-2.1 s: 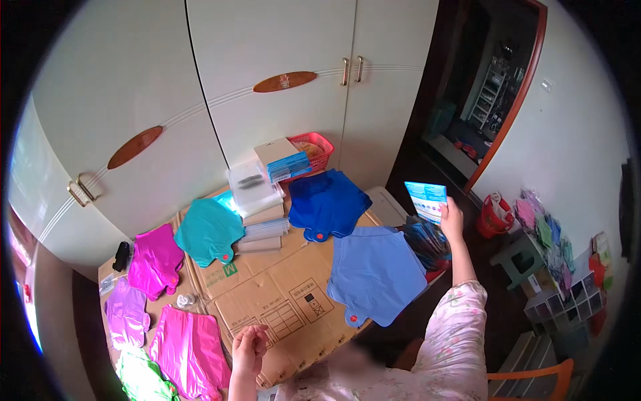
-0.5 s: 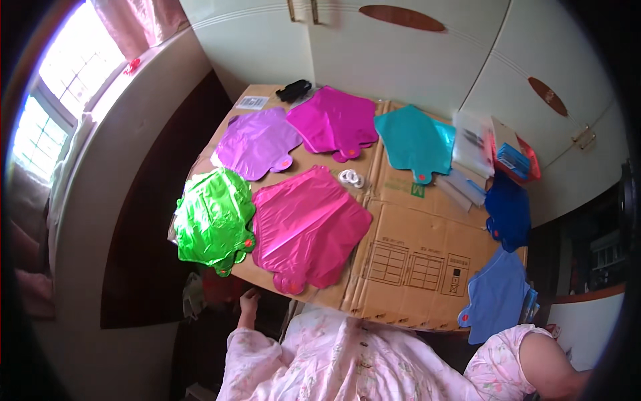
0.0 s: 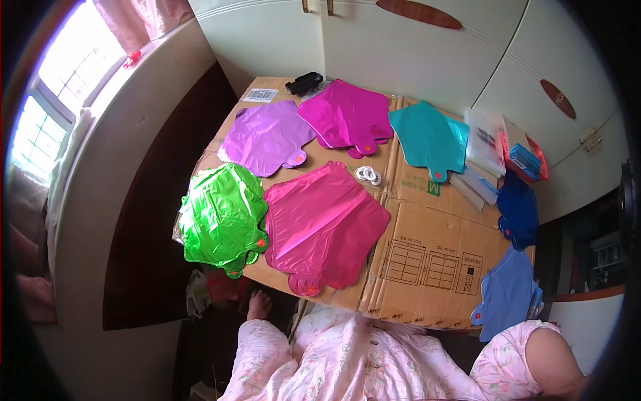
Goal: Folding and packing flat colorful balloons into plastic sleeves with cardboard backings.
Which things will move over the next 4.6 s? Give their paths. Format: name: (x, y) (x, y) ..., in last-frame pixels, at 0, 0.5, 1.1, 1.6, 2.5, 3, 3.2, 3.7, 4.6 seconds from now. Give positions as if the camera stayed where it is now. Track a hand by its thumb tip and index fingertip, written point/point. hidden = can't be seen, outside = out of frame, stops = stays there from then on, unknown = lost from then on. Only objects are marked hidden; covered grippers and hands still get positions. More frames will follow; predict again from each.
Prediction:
pink foil star balloon: (324, 226) (324, 226) (324, 226) (320, 221) (320, 224) (331, 221) (352, 211) (503, 184) (480, 263)
left hand: (265, 292)/(261, 286) (251, 292)/(249, 284) (209, 284)/(203, 278) (278, 260)/(278, 251) (275, 248)/(267, 240) (303, 255)/(296, 205) (306, 262)/(305, 205) unknown

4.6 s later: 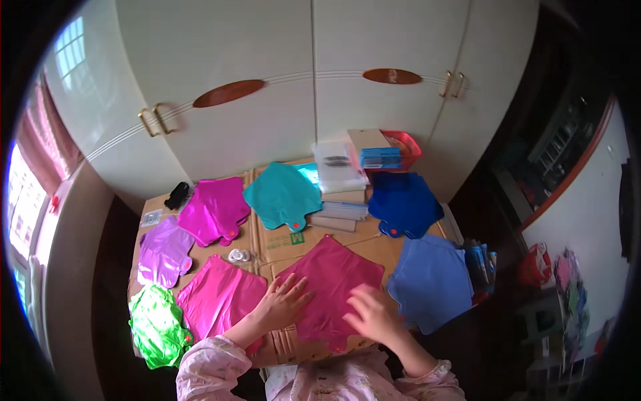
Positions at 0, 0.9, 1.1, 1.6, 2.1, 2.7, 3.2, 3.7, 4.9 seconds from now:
pink foil star balloon: (329, 289) (354, 278) stops
light blue foil star balloon: (431, 281) (446, 272) (447, 273) (522, 275) (436, 201) (412, 195) (420, 195) (479, 183) (278, 186)
dark blue foil star balloon: (405, 204) (405, 204) (405, 204) (405, 204) (405, 204) (374, 211) (387, 210) (481, 180) (252, 193)
teal foil star balloon: (282, 194) (282, 194) (282, 194) (282, 194) (282, 194) (282, 194) (282, 194) (282, 194) (274, 222)
left hand: (306, 313)/(312, 291) (388, 298)/(396, 291) (389, 299)/(400, 293) (394, 310)/(410, 305) (374, 252)/(378, 238) (365, 221)/(367, 212) (373, 227)/(377, 216) (379, 228)/(384, 217) (268, 236)/(264, 229)
right hand: (345, 320)/(350, 301) (405, 294)/(408, 294) (427, 290)/(429, 292) (550, 264)/(551, 264) (402, 225)/(401, 224) (382, 214)/(384, 216) (393, 202)/(394, 206) (491, 166)/(488, 161) (280, 218)/(282, 217)

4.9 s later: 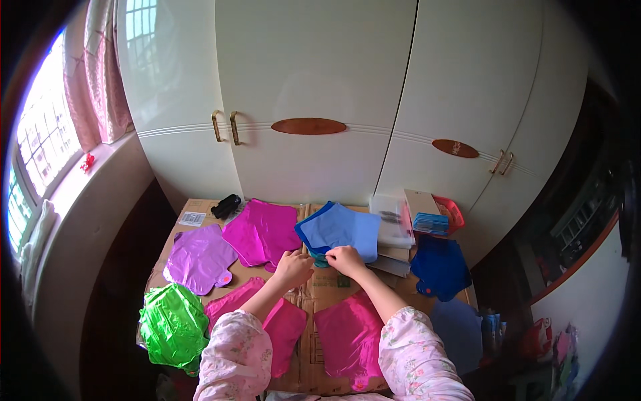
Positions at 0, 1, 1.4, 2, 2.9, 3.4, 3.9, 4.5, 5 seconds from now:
light blue foil star balloon: (343, 232) (323, 191) (313, 169) (273, 230) (273, 229) (276, 228) (275, 228) hidden hidden
teal foil star balloon: (319, 260) (391, 192) hidden hidden hidden hidden hidden hidden hidden
magenta foil star balloon: (260, 233) (260, 233) (260, 233) (260, 233) (258, 257) (260, 258) (259, 255) (308, 183) (276, 179)
left hand: (312, 271)/(309, 264) (331, 267)/(333, 246) (281, 252)/(274, 237) (245, 270)/(243, 260) (249, 255)/(246, 254) (249, 255)/(256, 247) (250, 253)/(236, 244) (255, 256)/(230, 233) (227, 252)/(211, 238)
right hand: (327, 257)/(328, 256) (415, 165)/(416, 167) (287, 206)/(287, 204) (261, 261)/(263, 258) (261, 255)/(267, 251) (262, 255)/(269, 251) (262, 250)/(268, 249) (336, 184)/(338, 184) (293, 184)/(286, 186)

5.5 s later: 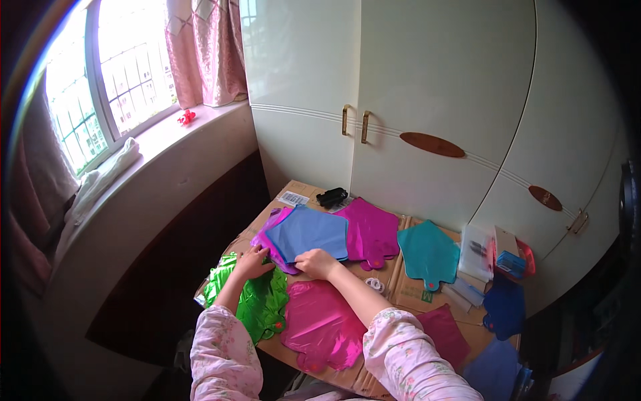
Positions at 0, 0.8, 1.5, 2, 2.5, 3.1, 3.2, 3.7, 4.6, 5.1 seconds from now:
light blue foil star balloon: (309, 234) (306, 234) (306, 234) (307, 233) (306, 214) (305, 181) (267, 244) (252, 290) stops
lilac foil star balloon: (288, 246) (288, 262) (293, 262) (285, 260) (319, 209) (304, 165) (251, 225) hidden hidden hidden
green foil star balloon: (255, 297) (255, 297) (255, 297) (255, 297) (255, 297) (255, 297) (255, 297) (255, 297) (231, 337) (236, 337)
left hand: (274, 268)/(267, 249) (282, 267)/(284, 263) (285, 265)/(291, 257) (275, 254)/(268, 256) (278, 259)/(254, 242) (260, 271)/(243, 252) (247, 296)/(234, 273) (231, 299)/(226, 281) (223, 324)/(222, 326) (237, 328)/(231, 325)
right hand: (300, 268)/(303, 268) (296, 262)/(297, 257) (295, 263)/(299, 258) (293, 261)/(299, 259) (341, 218)/(343, 222) (311, 223)/(306, 220) (271, 282)/(272, 282) (259, 344)/(261, 334) (250, 328)/(250, 324) (249, 325)/(253, 321)

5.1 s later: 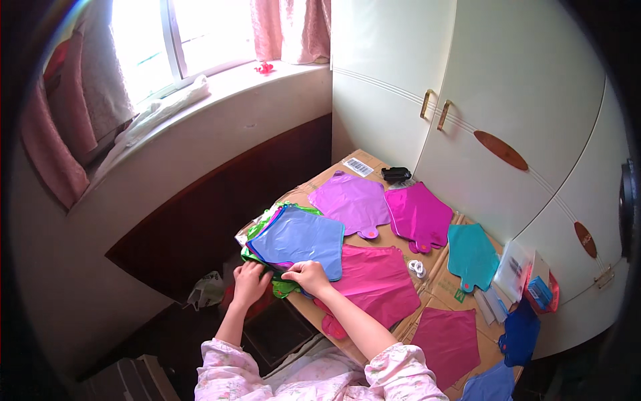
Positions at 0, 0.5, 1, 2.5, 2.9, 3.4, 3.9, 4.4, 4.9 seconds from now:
light blue foil star balloon: (301, 243) (324, 223) hidden (437, 358) (435, 350) (444, 345) (432, 343) (412, 358) (414, 360)
green foil star balloon: (276, 278) (297, 225) (464, 183) (419, 311) hidden hidden hidden hidden hidden
left hand: (271, 275)/(265, 271) (275, 276)/(251, 245) (312, 270)/(299, 237) (399, 365)/(416, 357) (407, 355)/(411, 348) (417, 344)/(422, 330) (369, 371)/(377, 364) (378, 397)/(371, 399) (383, 392)/(378, 400)
right hand: (285, 274)/(289, 272) (314, 236)/(313, 234) (487, 219)/(489, 215) (466, 376)/(480, 364) (456, 366)/(480, 357) (447, 373)/(472, 363) (458, 336)/(477, 326) (437, 352)/(460, 341) (445, 344)/(464, 333)

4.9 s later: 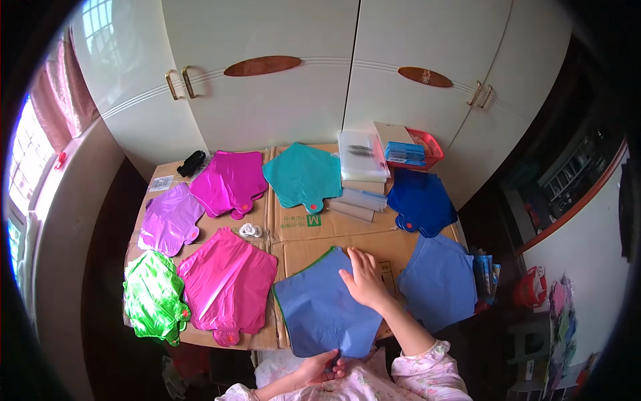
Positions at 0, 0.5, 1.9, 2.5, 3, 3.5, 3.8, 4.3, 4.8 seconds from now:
light blue foil star balloon: (327, 306) (334, 310) (327, 306) (326, 306) (329, 305) (327, 279) (323, 269) stops
left hand: (334, 349)/(338, 359) (333, 354)/(336, 364) (329, 347)/(338, 359) (329, 348)/(340, 358) (331, 349)/(336, 361) (332, 320)/(340, 328) (331, 311)/(339, 319) (332, 313)/(342, 320) (297, 287)/(296, 281)
right hand: (341, 271)/(351, 248) (342, 246)/(337, 253) (325, 249)/(329, 252) (319, 246)/(329, 250) (330, 251)/(331, 250) (331, 224)/(331, 221) (327, 230)/(329, 215) (316, 268)/(318, 242) (315, 270)/(317, 241)

